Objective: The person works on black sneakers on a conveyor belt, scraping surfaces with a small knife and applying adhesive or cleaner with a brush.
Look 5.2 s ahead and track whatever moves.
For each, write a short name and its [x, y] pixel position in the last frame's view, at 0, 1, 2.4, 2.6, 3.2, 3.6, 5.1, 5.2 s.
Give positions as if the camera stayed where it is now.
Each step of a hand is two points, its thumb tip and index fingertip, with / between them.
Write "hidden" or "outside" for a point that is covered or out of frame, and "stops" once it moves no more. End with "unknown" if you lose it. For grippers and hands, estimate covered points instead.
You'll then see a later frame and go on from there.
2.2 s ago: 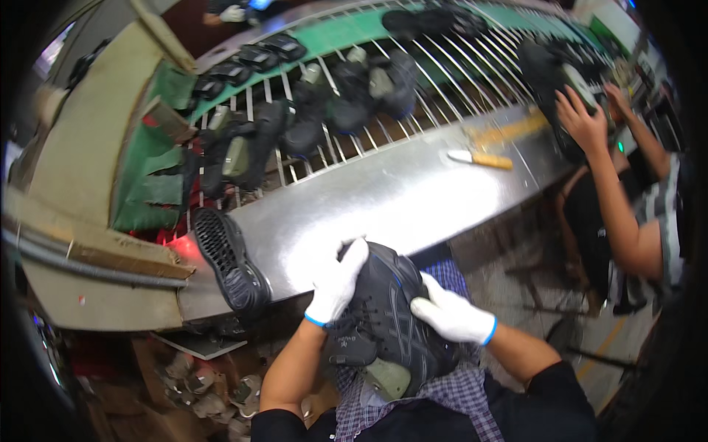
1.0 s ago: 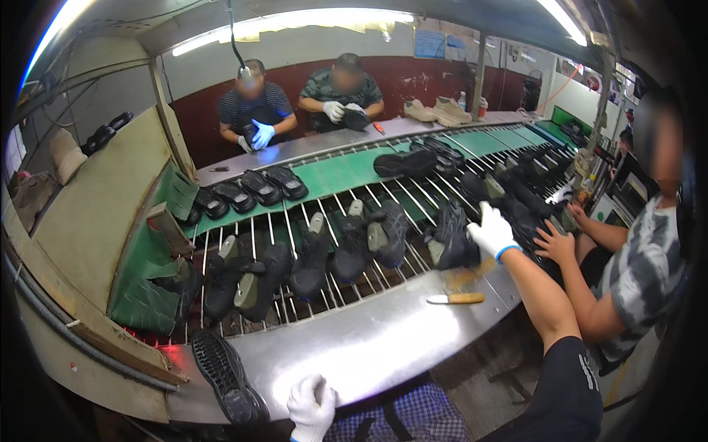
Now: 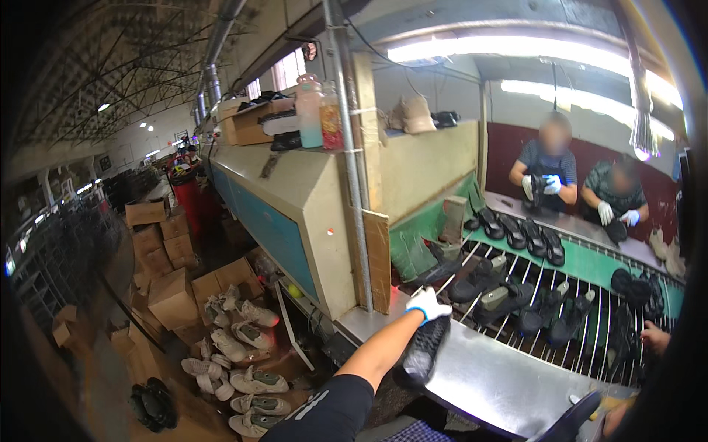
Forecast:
black sneaker upper on a last: [573, 420] outside outside outside outside outside outside outside
black rubber sole: [423, 348] [473, 434] [448, 413] [455, 412] [443, 420] [455, 420] [445, 440] [440, 437]
left hand: [450, 310]/[433, 294] outside/[503, 418] [450, 402]/[456, 385] [451, 402]/[456, 387] [449, 397]/[451, 386] [456, 398]/[462, 389] [495, 422]/[503, 409] [493, 419]/[501, 406]
right hand: [517, 372]/[521, 353] outside outside/[482, 422] [462, 441]/[484, 416] outside/[460, 433] outside/[463, 437] [488, 441]/[516, 412] outside/[514, 423]

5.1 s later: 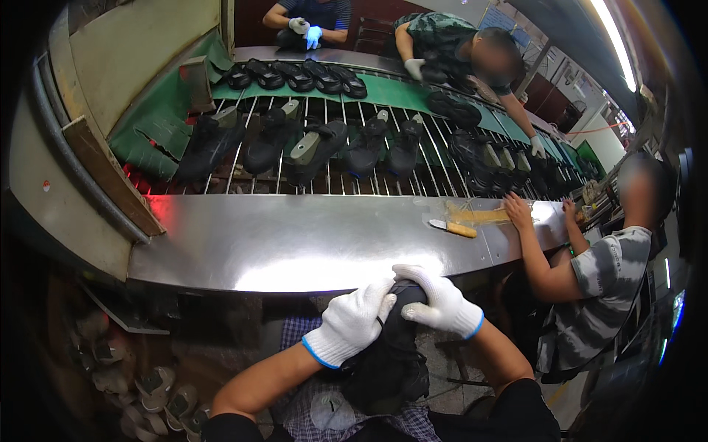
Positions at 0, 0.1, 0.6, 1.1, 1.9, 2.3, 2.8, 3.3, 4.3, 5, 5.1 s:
black sneaker upper on a last: [389, 354] [387, 350] [370, 331] [366, 327] [362, 327] [385, 340] [379, 359] [381, 363] [365, 350] [349, 341] [354, 341]
black rubber sole: [360, 351] [352, 353] [333, 338] [323, 335] [324, 331] [354, 319] [350, 338] [354, 334] [336, 328] [356, 362] [358, 362]
left hand: [393, 298]/[390, 281] [388, 296]/[386, 278] [360, 279]/[358, 265] [353, 278]/[352, 264] [354, 272]/[354, 258] [343, 346]/[338, 299] [371, 318]/[389, 290] [368, 354]/[380, 308] [379, 283]/[380, 274] [351, 291]/[358, 306] [357, 287]/[363, 301]
right hand: [402, 319]/[405, 272] [399, 337]/[416, 289] [405, 352]/[407, 348] [432, 311]/[422, 307] [427, 288]/[437, 267] [399, 310]/[390, 271] [404, 332]/[394, 287] [414, 327]/[402, 295] [387, 333]/[411, 264] [372, 374]/[377, 331] [378, 349]/[394, 297]

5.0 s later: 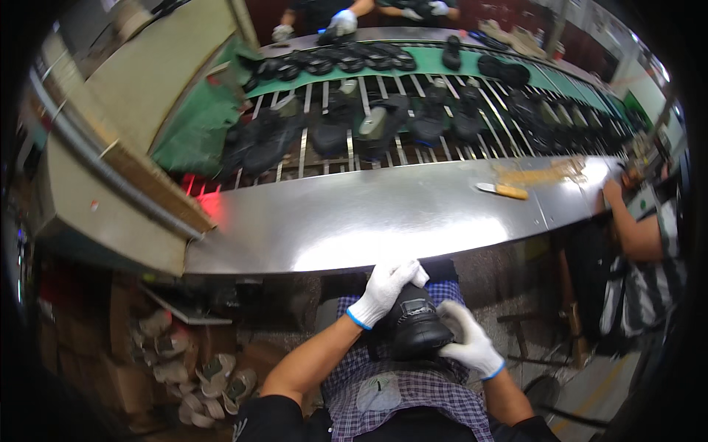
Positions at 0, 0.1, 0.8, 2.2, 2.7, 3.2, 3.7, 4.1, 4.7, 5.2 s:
black sneaker upper on a last: [414, 318] [416, 319] [414, 314] [414, 337] [424, 262] [429, 175] [440, 191] [438, 185] [320, 231] [347, 222]
black rubber sole: [420, 340] [420, 341] [418, 346] hidden [487, 252] [441, 145] [384, 169] [347, 185] [304, 205] [341, 196]
small yellow-handled knife: [502, 190] [502, 190] [502, 190] [502, 190] [502, 190] [502, 190] [504, 188] [506, 187] [508, 185] [299, 240]
left hand: [413, 265]/[421, 281] [419, 261]/[426, 275] [415, 362]/[414, 324] [404, 349]/[389, 290] [404, 308]/[377, 221] [436, 197]/[405, 138] [459, 220]/[444, 157] [440, 201]/[423, 140] [277, 251]/[254, 245] [312, 266]/[298, 197]
right hand: [437, 352]/[442, 305] [441, 324]/[456, 267] [418, 364]/[426, 325] [413, 354]/[423, 303] [443, 245]/[427, 216] [455, 130]/[451, 108] [451, 146]/[451, 137] [441, 135]/[442, 127] [510, 203]/[510, 192] [322, 262]/[317, 267]

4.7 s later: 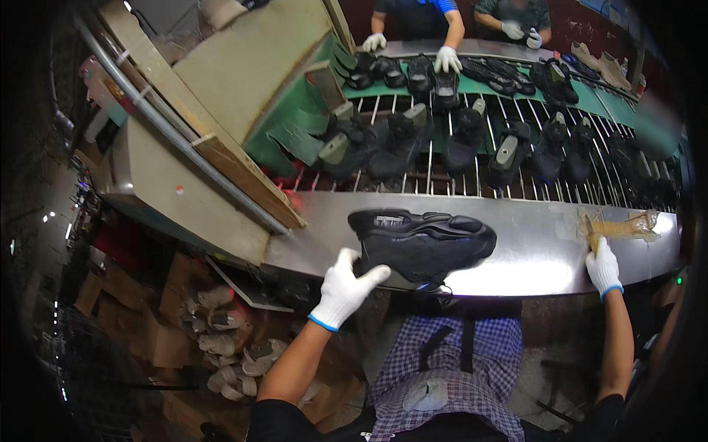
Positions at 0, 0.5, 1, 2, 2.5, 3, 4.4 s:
black sneaker upper on a last: [426, 252] [454, 250] [448, 250] [435, 260] [446, 206] [526, 208] [470, 272]
black rubber sole: [415, 223] [453, 223] [453, 226] [427, 234] [427, 160] [547, 181] [488, 243]
small yellow-handled knife: [594, 238] [427, 276] [437, 261] [532, 235] [553, 221] stops
left hand: [386, 268]/[361, 256] [417, 288]/[416, 221] [413, 284]/[415, 225] [403, 308]/[369, 271] [432, 204]/[394, 171] [523, 249]/[508, 195] [485, 324]/[502, 311]
right hand: [591, 253]/[593, 241] [432, 292]/[424, 293] [437, 275]/[428, 280] [533, 250]/[538, 221] [452, 165]/[455, 142] [554, 197]/[560, 175] [505, 269]/[510, 263]

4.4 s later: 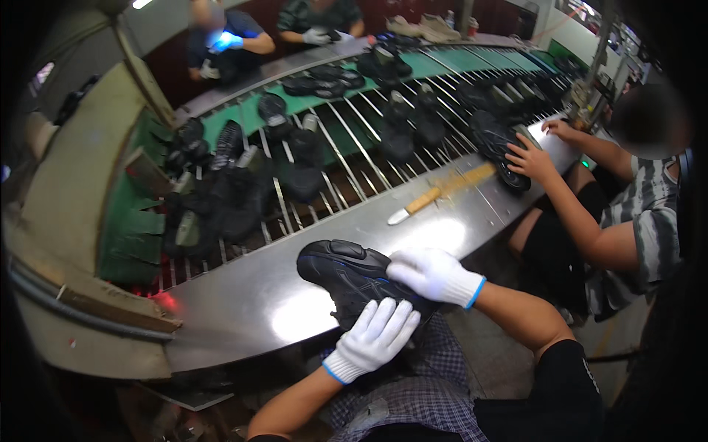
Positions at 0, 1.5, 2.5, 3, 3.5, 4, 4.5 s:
black sneaker upper on a last: [360, 293] [377, 287] [350, 365] [352, 359] [367, 335] [343, 304] [345, 310]
black rubber sole: [363, 259] [380, 249] [369, 333] [369, 323] [388, 315] [350, 274] [355, 282]
small yellow-handled knife: [415, 206] [386, 280] [433, 202] stops
left hand: [403, 332]/[412, 314] [361, 289]/[357, 247] [312, 298]/[316, 292] [308, 297]/[313, 287] [351, 370]/[345, 321] [377, 338]/[362, 309] [398, 336]/[391, 332]
right hand: [393, 273]/[397, 262] [394, 294]/[400, 281] [368, 346]/[367, 323] [343, 309]/[343, 323] [399, 304]/[373, 318] [409, 304]/[418, 261] [404, 297]/[405, 277]

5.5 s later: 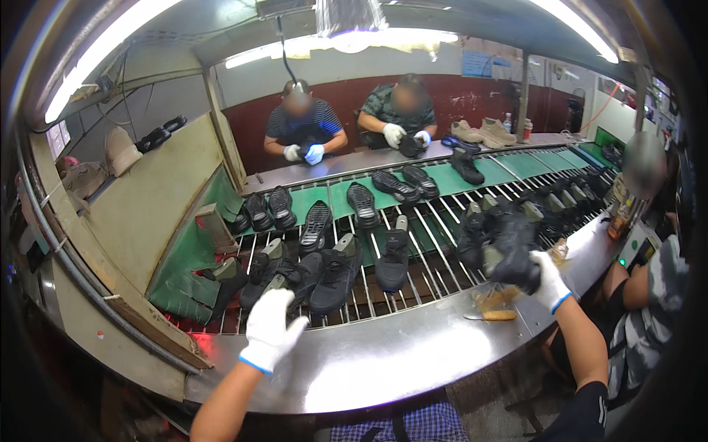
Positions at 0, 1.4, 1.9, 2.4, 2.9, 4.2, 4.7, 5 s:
black sneaker upper on a last: [511, 249] [557, 282] stops
black rubber sole: [529, 260] [551, 273] stops
black rubber sole with blue heel insert: [363, 206] [384, 335] [352, 348] [352, 348] [348, 334] [384, 367] [397, 411] [397, 417]
black rubber sole: [316, 227] [311, 218] [263, 357] [264, 372] stops
black sneaker upper on a last: [393, 260] [393, 260] [393, 260] hidden hidden [435, 421] outside outside
left hand: [304, 321]/[290, 296] [298, 214]/[300, 222] [273, 397]/[262, 391] [315, 414]/[295, 400] [366, 389]/[327, 347] [364, 353]/[365, 326] outside/[399, 399] outside/[407, 406]
right hand: [534, 251]/[522, 255] [395, 404]/[382, 383] [409, 320]/[409, 300] unknown

